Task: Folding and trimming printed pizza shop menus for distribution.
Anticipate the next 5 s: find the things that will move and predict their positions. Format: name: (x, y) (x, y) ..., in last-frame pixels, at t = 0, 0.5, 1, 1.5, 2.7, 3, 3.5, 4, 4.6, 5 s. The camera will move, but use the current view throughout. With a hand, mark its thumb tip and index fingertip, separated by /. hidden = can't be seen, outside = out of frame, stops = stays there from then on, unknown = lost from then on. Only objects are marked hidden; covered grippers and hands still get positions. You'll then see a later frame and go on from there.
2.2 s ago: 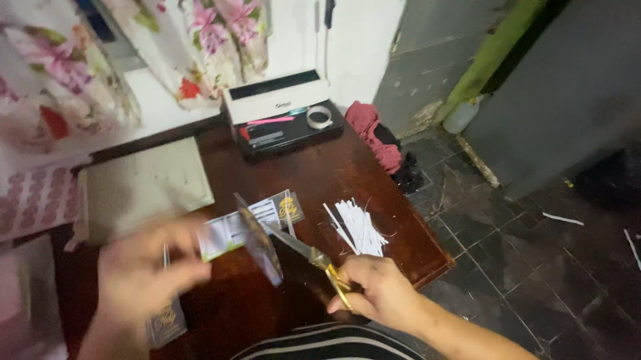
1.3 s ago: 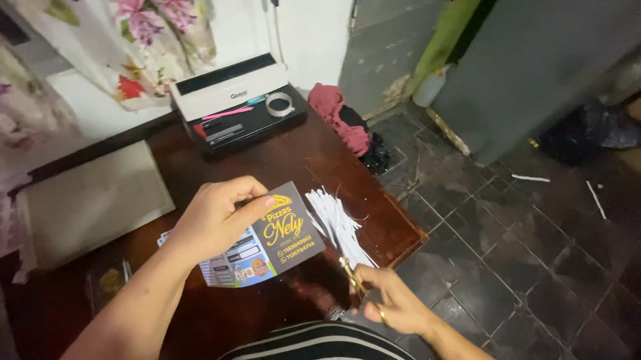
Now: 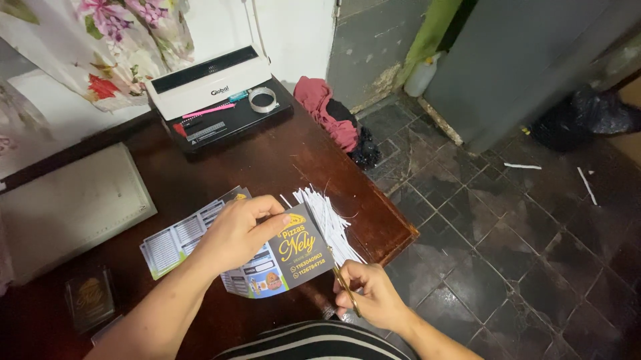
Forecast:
gold-handled scissors: (335, 270) (340, 267) (342, 224) hidden (287, 255) stops
printed pizza menu: (280, 254) (283, 252) (216, 218) (186, 229) (201, 274) (208, 253) (166, 236) (185, 258) (192, 265) (195, 264)
left hand: (288, 219)/(281, 223) (292, 218)/(284, 224) (191, 198)/(197, 199) (145, 229)/(154, 221) (174, 261)/(175, 252) (141, 269)/(141, 250) (171, 258)/(176, 243) (160, 257)/(165, 248) (163, 256)/(169, 244) (168, 255)/(172, 244)
right hand: (335, 296)/(344, 292) (335, 290)/(352, 290) (356, 237)/(357, 233) (206, 208)/(204, 203) (214, 257)/(215, 249) (220, 237)/(227, 233) (167, 305)/(154, 285) (210, 240)/(219, 238) (217, 244)/(227, 248) (221, 245)/(231, 248)

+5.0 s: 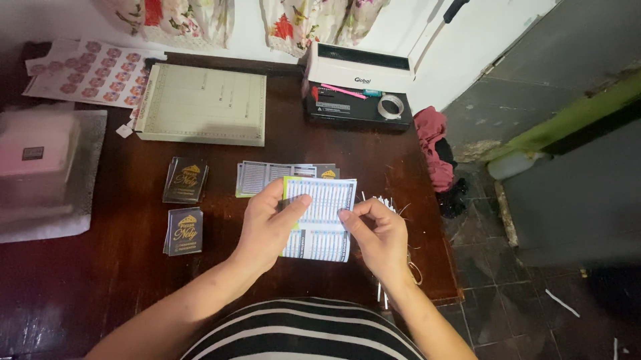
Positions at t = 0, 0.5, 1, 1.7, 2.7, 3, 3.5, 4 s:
printed pizza menu: (317, 218) (317, 218) (318, 219) (318, 217) (318, 219) (319, 220) (318, 221) (304, 206)
left hand: (307, 198)/(311, 191) (307, 199)/(312, 190) (308, 200)/(314, 193) (305, 200)/(308, 190) (306, 203)/(309, 192) (307, 203)/(308, 192) (304, 204)/(306, 193) (287, 196)/(287, 186)
right hand: (343, 214)/(348, 222) (343, 215)/(347, 222) (343, 215)/(347, 223) (342, 214)/(354, 218) (344, 215)/(347, 224) (344, 214)/(349, 224) (339, 215)/(356, 204) (328, 224)/(325, 221)

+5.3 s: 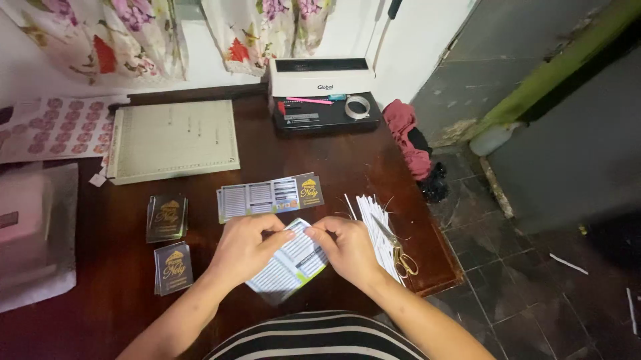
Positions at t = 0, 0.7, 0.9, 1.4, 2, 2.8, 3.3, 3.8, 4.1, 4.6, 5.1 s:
printed pizza menu: (287, 262) (270, 248) (283, 252) (302, 255) (303, 256) (289, 245) (302, 223) (297, 221) (289, 223) (303, 231) (300, 239)
left hand: (293, 236)/(283, 237) (265, 229)/(260, 230) (274, 235)/(270, 235) (297, 240)/(293, 236) (258, 238)/(251, 234) (281, 237)/(275, 237) (279, 245)/(273, 212) (282, 239)/(284, 241) (282, 238)/(284, 236) (288, 246)/(294, 242) (285, 240)/(285, 230)
right hand: (310, 232)/(311, 233) (324, 233)/(328, 233) (314, 235)/(317, 224) (313, 242)/(311, 240) (314, 241)/(319, 240) (334, 232)/(339, 227) (325, 221)/(327, 221) (322, 223)/(330, 207) (302, 249)/(294, 222) (298, 245)/(302, 212) (308, 237)/(307, 224)

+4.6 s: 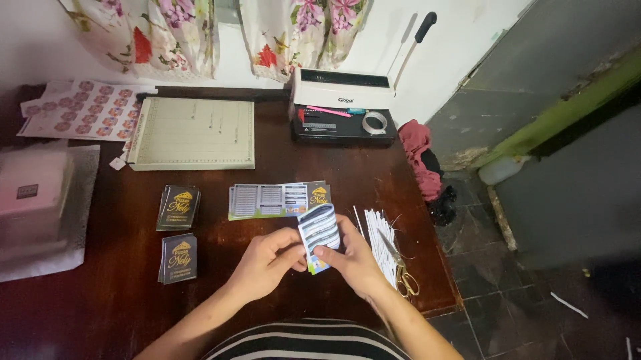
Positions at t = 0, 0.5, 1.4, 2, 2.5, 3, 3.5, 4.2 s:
printed pizza menu: (319, 238) (316, 245) (315, 253) (317, 259) (314, 252) (308, 240) (312, 264) (303, 270)
left hand: (304, 250)/(309, 247) (301, 244)/(301, 234) (302, 244)/(301, 242) (302, 246)/(300, 247) (299, 239)/(296, 241) (286, 234)/(288, 236) (306, 261)/(302, 258) (300, 261)/(295, 261)
right hand: (313, 251)/(320, 219) (324, 244)/(323, 231) (324, 246)/(326, 244) (334, 238)/(332, 248) (325, 242)/(322, 253) (328, 246)/(324, 254) (329, 269)/(329, 267) (312, 268)/(314, 262)

